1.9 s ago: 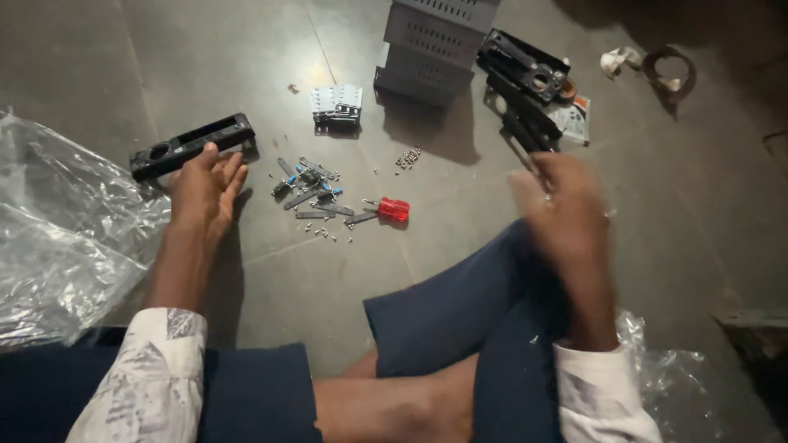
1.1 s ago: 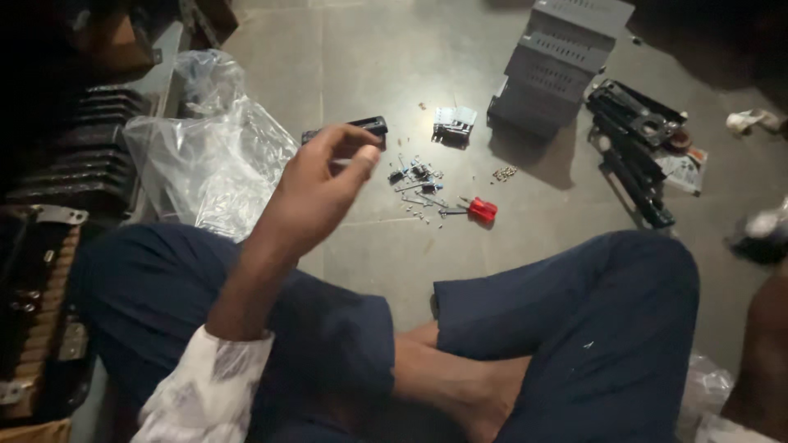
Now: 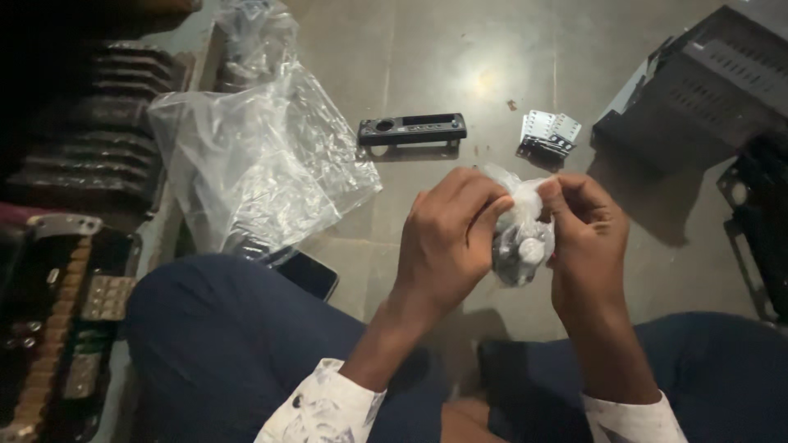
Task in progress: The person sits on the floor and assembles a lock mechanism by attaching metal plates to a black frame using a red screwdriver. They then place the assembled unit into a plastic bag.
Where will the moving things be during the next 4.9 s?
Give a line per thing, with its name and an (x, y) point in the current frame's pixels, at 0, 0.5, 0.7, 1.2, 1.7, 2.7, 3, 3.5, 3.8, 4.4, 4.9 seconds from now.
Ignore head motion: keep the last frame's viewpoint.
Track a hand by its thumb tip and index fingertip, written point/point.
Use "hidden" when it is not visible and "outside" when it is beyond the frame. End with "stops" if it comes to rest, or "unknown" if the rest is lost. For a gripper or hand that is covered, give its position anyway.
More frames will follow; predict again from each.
small clear plastic bag of parts: (521, 236) (504, 229) (491, 229) (501, 235) (492, 234) (430, 211) (435, 214) (435, 210) (424, 231) (431, 257) (441, 269)
left hand: (504, 204)/(499, 203) (487, 207)/(487, 204) (496, 223)/(484, 211) (490, 248)/(489, 230) (467, 254)/(471, 246) (379, 170)/(361, 132) (411, 187)/(399, 176) (408, 179)/(389, 169) (390, 213)/(389, 203) (404, 247)/(393, 254) (415, 246)/(401, 256)
right hand: (552, 185)/(545, 190) (515, 215)/(513, 200) (497, 229)/(506, 217) (514, 213)/(520, 207) (511, 213)/(519, 210) (463, 217)/(460, 216) (467, 228)/(460, 224) (510, 219)/(532, 205) (437, 255)/(431, 217) (436, 268)/(426, 228) (435, 264)/(423, 259)

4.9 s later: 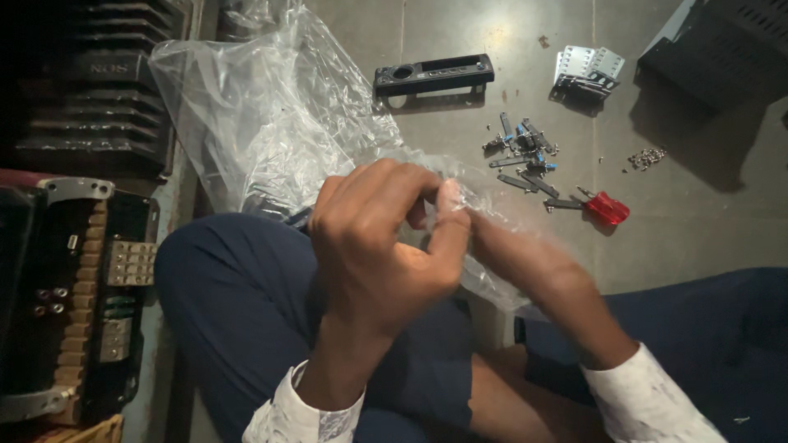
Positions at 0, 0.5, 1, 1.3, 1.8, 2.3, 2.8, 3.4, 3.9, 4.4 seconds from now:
small clear plastic bag of parts: (474, 221) (483, 230) (480, 232) (492, 235) (489, 236) (493, 236) (489, 225) (496, 237) (508, 237) (500, 236)
bunch of black square plates: hidden hidden hidden hidden hidden hidden hidden (624, 271) (663, 261) (725, 213)
left hand: (452, 191)/(436, 203) (459, 203)/(429, 226) (447, 215)/(414, 234) (464, 224)/(441, 215) (463, 212)/(447, 215) (468, 212)/(451, 219) (461, 198)/(446, 206) (426, 169)/(417, 178) (426, 171)/(419, 176) (414, 175)/(411, 178)
right hand: (463, 219)/(449, 215) (475, 223)/(466, 213) (461, 244)/(441, 206) (460, 243)/(455, 220) (463, 236)/(458, 212) (468, 230)/(465, 218) (452, 225)/(458, 206) (742, 238)/(616, 214) outside/(663, 196) outside/(724, 158)

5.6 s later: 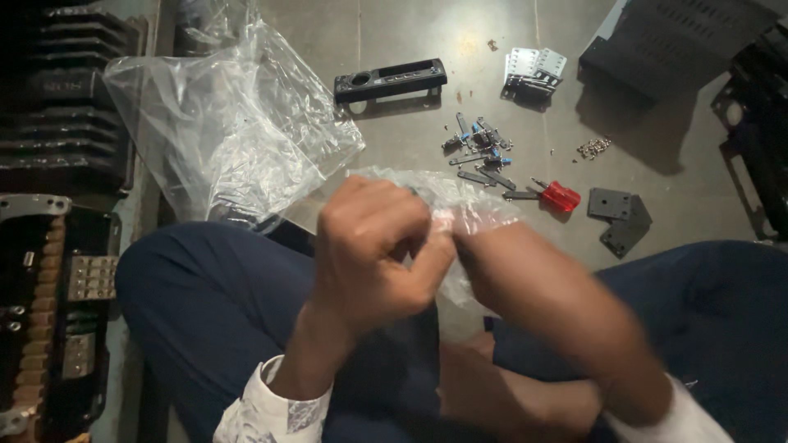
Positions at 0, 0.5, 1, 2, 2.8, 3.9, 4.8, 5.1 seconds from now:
small clear plastic bag of parts: (453, 221) (454, 231) (468, 245) (465, 235) (452, 227) (454, 234) (437, 228) (438, 230)
single black square plate: hidden hidden (621, 160) (579, 248) stops
left hand: (442, 227)/(412, 244) (429, 216)/(397, 239) (430, 203)/(394, 238) (441, 202)/(437, 193) (429, 202)/(429, 188) (422, 196)/(421, 185) (412, 202)/(415, 184) (411, 198)/(413, 181)
right hand: (459, 262)/(450, 252) (429, 234)/(431, 230) (628, 157)/(634, 138) (436, 241)/(432, 224) (420, 210)/(420, 214) (432, 194)/(422, 208) (401, 216)/(409, 221) (400, 212)/(404, 219)

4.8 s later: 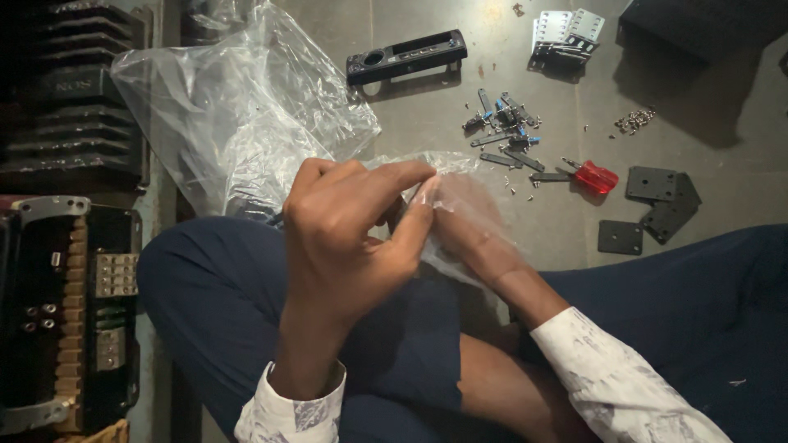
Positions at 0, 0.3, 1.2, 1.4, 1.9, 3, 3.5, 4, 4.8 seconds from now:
small clear plastic bag of parts: (456, 217) (457, 220) (464, 218) (469, 223) (466, 213) (480, 224) (488, 220) (486, 217) (493, 206)
left hand: (425, 195)/(427, 176) (424, 190)/(425, 171) (423, 178)/(420, 164) (427, 181)/(425, 168) (426, 178)/(421, 167) (420, 186)/(419, 167) (435, 195)/(431, 178) (449, 190)/(445, 175) (450, 190)/(447, 175)
right hand: (419, 202)/(428, 207) (418, 200)/(422, 206) (437, 186)/(446, 196) (460, 192)/(470, 199) (437, 190)/(440, 188) (480, 209)/(454, 198) (494, 184)/(483, 198) (456, 212)/(466, 206) (485, 179)/(488, 184)

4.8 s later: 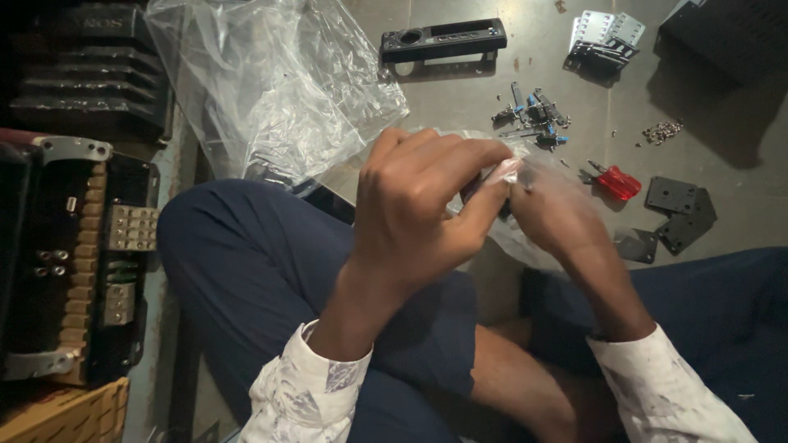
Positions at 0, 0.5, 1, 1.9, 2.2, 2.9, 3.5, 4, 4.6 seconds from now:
small clear plastic bag of parts: (523, 199) (530, 210) (501, 207) (493, 211) (495, 210) (491, 196) (496, 199) (522, 210) (497, 206)
left hand: (500, 176)/(499, 161) (493, 172)/(497, 153) (460, 204)/(493, 166) (450, 186)/(481, 147) (449, 179)/(480, 144) (460, 173)/(466, 157) (455, 170)/(462, 158) (511, 201)/(512, 177) (438, 187)/(464, 151)
right hand: (511, 173)/(510, 180) (517, 217)/(502, 204) (475, 234)/(466, 225) (457, 188)/(460, 180) (462, 201)/(476, 199) (443, 195)/(449, 198) (471, 209)/(469, 198) (502, 225)/(507, 221) (475, 205)/(496, 226)

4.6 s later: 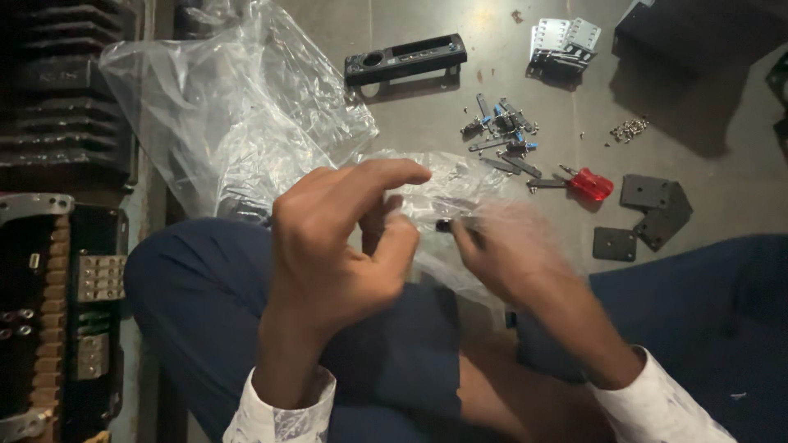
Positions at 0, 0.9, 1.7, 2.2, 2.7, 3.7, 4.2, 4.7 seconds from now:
small clear plastic bag of parts: (468, 221) (492, 224) (513, 227) (515, 217) (525, 210) (508, 205) (516, 214) (502, 203)
handful of small black knobs: hidden hidden hidden hidden hidden hidden (707, 134) (520, 101)
left hand: (397, 212)/(417, 176) (438, 241)/(466, 188) (453, 224)/(473, 185) (460, 220)/(481, 172) (459, 215)/(477, 169) (440, 195)/(446, 162) (384, 175)/(393, 149) (396, 183)/(406, 155)
right hand: (451, 219)/(475, 238) (515, 252)/(526, 249) (513, 245)/(508, 226) (502, 209)/(503, 194) (525, 196)/(537, 196) (473, 201)/(475, 208) (730, 96)/(693, 108) (530, 99)/(518, 93)

